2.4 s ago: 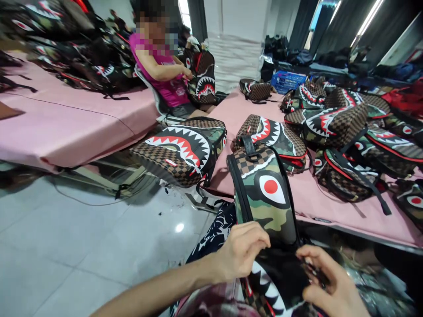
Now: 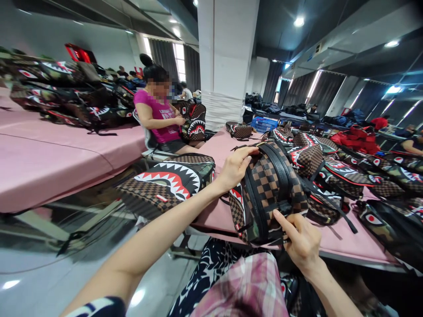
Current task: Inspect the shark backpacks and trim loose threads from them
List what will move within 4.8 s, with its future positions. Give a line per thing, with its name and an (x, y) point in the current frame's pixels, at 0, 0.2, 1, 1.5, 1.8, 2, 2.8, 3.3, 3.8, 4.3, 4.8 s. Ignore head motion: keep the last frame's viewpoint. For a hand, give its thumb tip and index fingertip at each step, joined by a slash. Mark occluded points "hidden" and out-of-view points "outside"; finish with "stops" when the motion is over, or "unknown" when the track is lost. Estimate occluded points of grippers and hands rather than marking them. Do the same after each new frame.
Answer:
checkered camo shark backpack: (268, 195) (269, 196) (272, 195) (272, 193) (273, 193) (273, 193) (270, 194) (271, 194) (274, 196) (282, 193) (301, 209)
small thread snips: (283, 242) (284, 242) (304, 240) (290, 205) (288, 203) (287, 202) (291, 202) (302, 210) (329, 214) (326, 202) (334, 214)
left hand: (251, 158)/(260, 151) (251, 158)/(260, 151) (264, 200)/(271, 167) (271, 199)/(281, 167) (273, 199)/(282, 167) (273, 199)/(282, 167) (275, 201)/(283, 169) (253, 176)/(249, 163) (252, 178)/(243, 162) (297, 168)/(299, 168) (314, 155)/(324, 157)
right hand: (287, 222)/(277, 211) (289, 223)/(278, 211) (301, 229)/(290, 212) (301, 210)/(296, 203) (299, 207)/(294, 201) (302, 206)/(294, 200) (305, 202)/(300, 200) (304, 216)/(305, 197) (312, 206)/(314, 198) (312, 194)/(309, 189) (326, 205)/(321, 200)

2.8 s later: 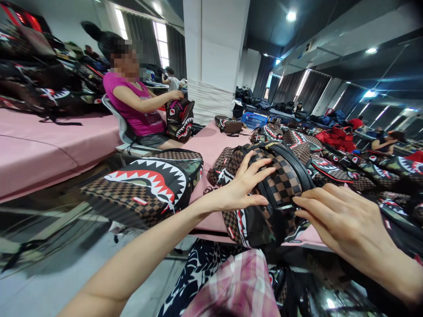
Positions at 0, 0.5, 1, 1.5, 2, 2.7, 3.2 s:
checkered camo shark backpack: (266, 198) (266, 198) (268, 199) (278, 196) (297, 213) (278, 208) (262, 179)
small thread snips: (288, 207) (298, 214) (322, 215) (319, 203) (327, 216) (326, 173) (298, 201)
left hand: (271, 205)/(279, 171) (247, 178)/(242, 164) (246, 180)/(235, 161) (296, 172)/(297, 171) (312, 157)/(322, 160) (299, 157)/(285, 155) (264, 157)/(265, 144)
right hand: (304, 209)/(297, 205) (300, 221)/(301, 201) (306, 207)/(307, 199) (306, 196)/(302, 190) (321, 207)/(315, 203) (326, 173)/(321, 170) (293, 190)/(291, 189)

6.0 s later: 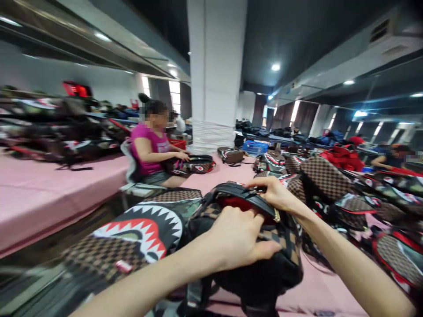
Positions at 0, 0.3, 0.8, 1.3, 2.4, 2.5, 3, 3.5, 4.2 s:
checkered camo shark backpack: (246, 247) (249, 251) (251, 263) (258, 271) (255, 268) (256, 269) (254, 270) (258, 268) (260, 273)
small thread snips: (255, 188) (255, 181) (259, 181) (266, 186) (254, 170) (253, 169) (252, 173) (267, 186) (263, 189)
left hand: (276, 246)/(268, 221) (282, 268)/(265, 241) (253, 255)/(246, 261) (245, 209)/(239, 214) (241, 205)/(234, 208) (240, 205)/(235, 208) (241, 204)/(234, 208) (241, 190)/(239, 193) (302, 302)/(270, 299)
right hand: (252, 196)/(244, 192) (245, 186)/(250, 195) (249, 195)/(253, 199) (254, 199)/(260, 204) (251, 197)/(246, 201) (250, 197)/(245, 202) (250, 199)/(245, 203) (258, 198)/(266, 206) (252, 203)/(257, 207)

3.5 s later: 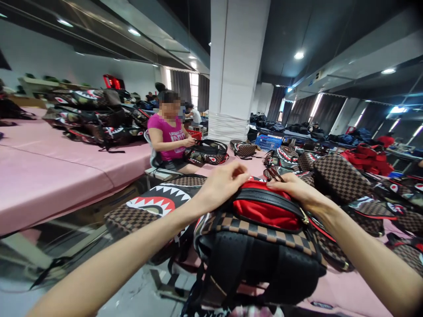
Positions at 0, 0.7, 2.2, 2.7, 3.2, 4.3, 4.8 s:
checkered camo shark backpack: (259, 245) (261, 248) (254, 235) (252, 239) outside (246, 282) (253, 263)
small thread snips: (275, 175) (271, 177) (301, 219) (307, 230) (313, 224) (288, 283) (296, 237)
left hand: (249, 177)/(247, 179) (296, 277)/(268, 272) (249, 206)/(256, 217) (257, 235)/(258, 224) (262, 207)/(269, 211) (232, 249)/(235, 253) (269, 198)/(270, 193)
right hand: (265, 185)/(272, 194) (258, 189)/(263, 194) (279, 221)/(276, 212) (282, 230)/(279, 221) (297, 218)/(298, 228) (274, 285)/(278, 293) (286, 236)/(286, 236)

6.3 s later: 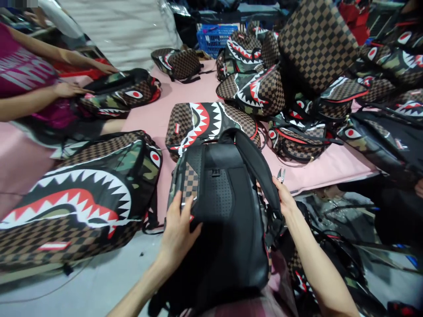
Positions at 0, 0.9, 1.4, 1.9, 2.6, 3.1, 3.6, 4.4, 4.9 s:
checkered camo shark backpack: (221, 220) (222, 208) (221, 210) (222, 217) (210, 242) (210, 236) (217, 233) (222, 227) (221, 232)
small thread snips: (281, 177) (280, 179) (283, 181) (285, 183) (233, 201) (231, 185) (242, 215) (242, 203) (235, 179)
left hand: (200, 219)/(195, 195) (159, 146)/(170, 145) (156, 146)/(169, 147) (155, 153)/(167, 158) (209, 180)/(217, 173) (220, 170)/(208, 173) (209, 197)/(213, 199) (228, 185)/(228, 187) (222, 187)/(226, 189)

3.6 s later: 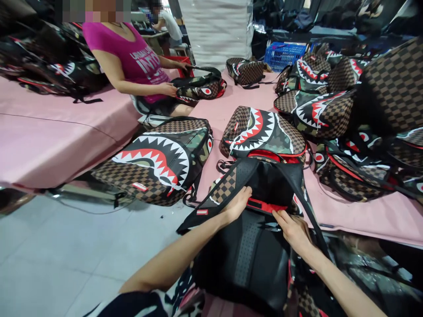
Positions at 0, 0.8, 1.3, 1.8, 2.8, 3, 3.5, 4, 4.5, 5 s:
small thread snips: (274, 227) (276, 215) (278, 189) (271, 185) hidden hidden hidden hidden hidden hidden
left hand: (250, 196)/(251, 200) (264, 192)/(264, 193) (261, 192)/(263, 195) (260, 191)/(262, 195) (241, 222)/(251, 217) (238, 220)/(250, 214) (240, 215)/(249, 210) stops
right hand: (287, 223)/(272, 213) (286, 212)/(274, 204) (280, 192)/(281, 190) (270, 188)/(270, 190) (268, 214)/(268, 210) (264, 209)/(264, 210) (265, 196)/(263, 193) (263, 191)/(262, 193) stops

